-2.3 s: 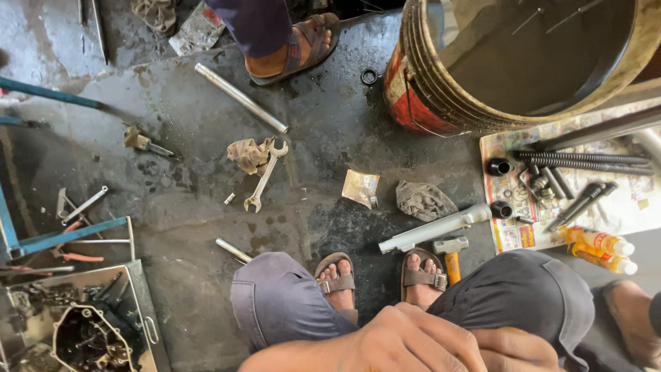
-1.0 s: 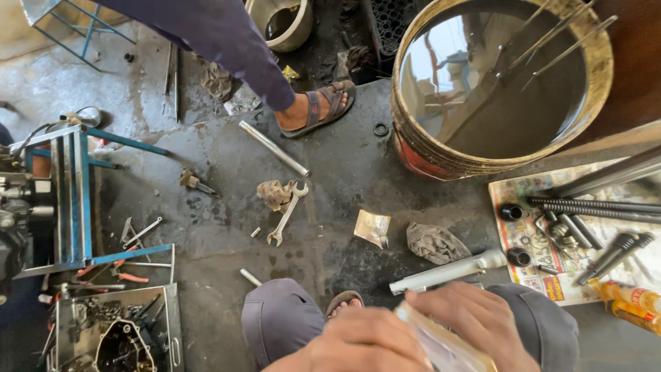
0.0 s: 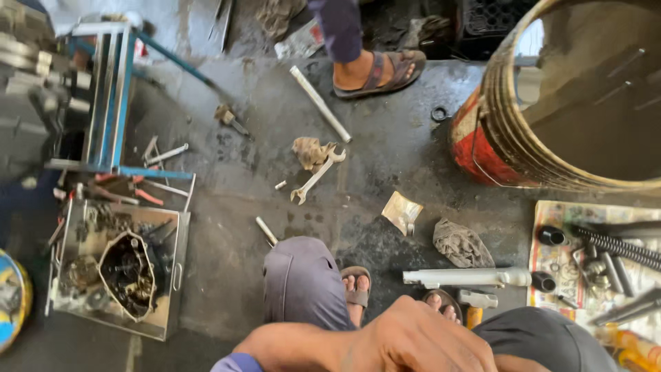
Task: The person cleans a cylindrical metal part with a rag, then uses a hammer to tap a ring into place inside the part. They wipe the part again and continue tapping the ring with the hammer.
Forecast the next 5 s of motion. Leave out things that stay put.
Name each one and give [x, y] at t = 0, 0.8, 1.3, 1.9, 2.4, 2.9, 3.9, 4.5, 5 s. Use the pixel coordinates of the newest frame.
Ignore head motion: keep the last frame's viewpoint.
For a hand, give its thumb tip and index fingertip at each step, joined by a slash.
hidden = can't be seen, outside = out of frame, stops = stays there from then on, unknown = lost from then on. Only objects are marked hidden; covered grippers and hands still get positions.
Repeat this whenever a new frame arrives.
yellow plastic packet: [442, 297] [418, 229] [474, 257] [505, 260] [442, 359] [427, 370] outside outside [362, 332]
left hand: outside [387, 207]/[395, 204] [462, 258]/[467, 248] [475, 276]/[497, 268] [443, 333]/[475, 314] [454, 353]/[470, 338] outside/[432, 367] outside/[436, 351] [367, 294]/[357, 287]
right hand: [482, 363]/[471, 348] [458, 278]/[489, 253] [494, 281]/[509, 272] [499, 274]/[515, 263] [481, 344]/[487, 337] [469, 357]/[466, 342] outside outside/[464, 367] outside

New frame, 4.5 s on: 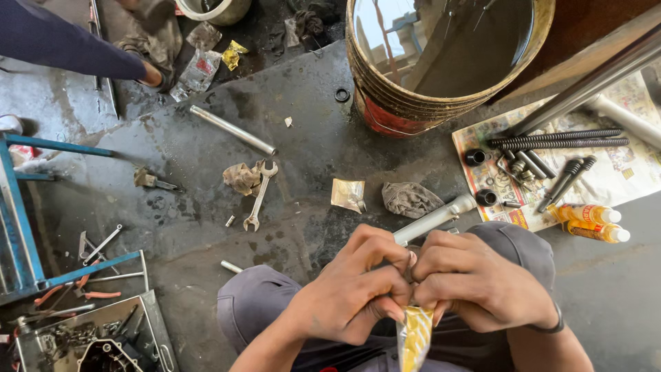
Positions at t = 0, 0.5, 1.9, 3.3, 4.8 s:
yellow plastic packet: [414, 335] [371, 320] [442, 295] [327, 266] [327, 266]
silver cylindrical fork tube: [435, 219] [435, 219] [435, 219] [394, 226] [400, 230]
black seal ring: hidden hidden [480, 284] [451, 201] [402, 230]
left hand: [406, 318]/[396, 300] [345, 281]/[335, 279] [407, 294]/[415, 298] [409, 231]/[401, 215] [414, 232]/[413, 220]
right hand: [427, 319]/[421, 301] [415, 325]/[414, 316] [487, 275]/[504, 262] [452, 214]/[451, 192] [352, 202]/[344, 153]

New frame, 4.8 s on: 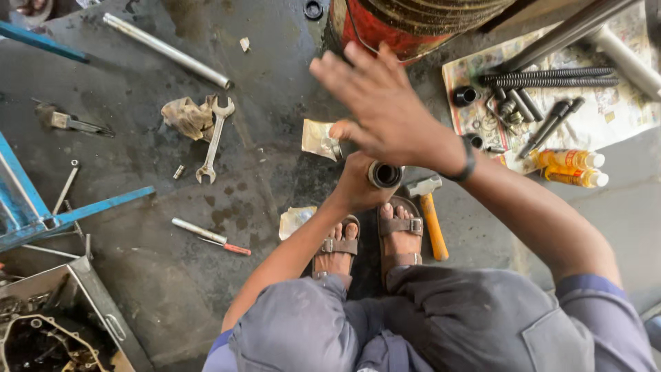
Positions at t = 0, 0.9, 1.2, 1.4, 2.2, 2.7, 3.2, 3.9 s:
silver cylindrical fork tube: [384, 174] [373, 181] [372, 185] [377, 184] [377, 182] [375, 182] [370, 205] [379, 190]
hammer with yellow handle: [430, 214] [430, 204] [435, 209] [453, 196] [447, 194] [453, 185] [420, 205] [429, 201]
black seal ring: [385, 174] [375, 180] [373, 185] [378, 183] [378, 182] [375, 181] [382, 249] [380, 189]
small silver metal ring: [337, 152] [337, 152] [337, 152] [337, 152] [337, 152] [337, 152] [337, 152] [409, 129]
left hand: [399, 176]/[399, 162] [398, 186]/[387, 168] [404, 192]/[384, 177] [395, 196]/[386, 180] [390, 199]/[387, 179] [388, 195]/[384, 183] [392, 254]/[390, 237] [399, 193]/[391, 184]
right hand: [332, 135]/[321, 68] [422, 210]/[438, 197] [427, 198]/[429, 190] [460, 207]/[454, 193] [447, 217]/[457, 187] [455, 201]/[465, 180] [407, 167]/[416, 169] [411, 133]/[402, 118]

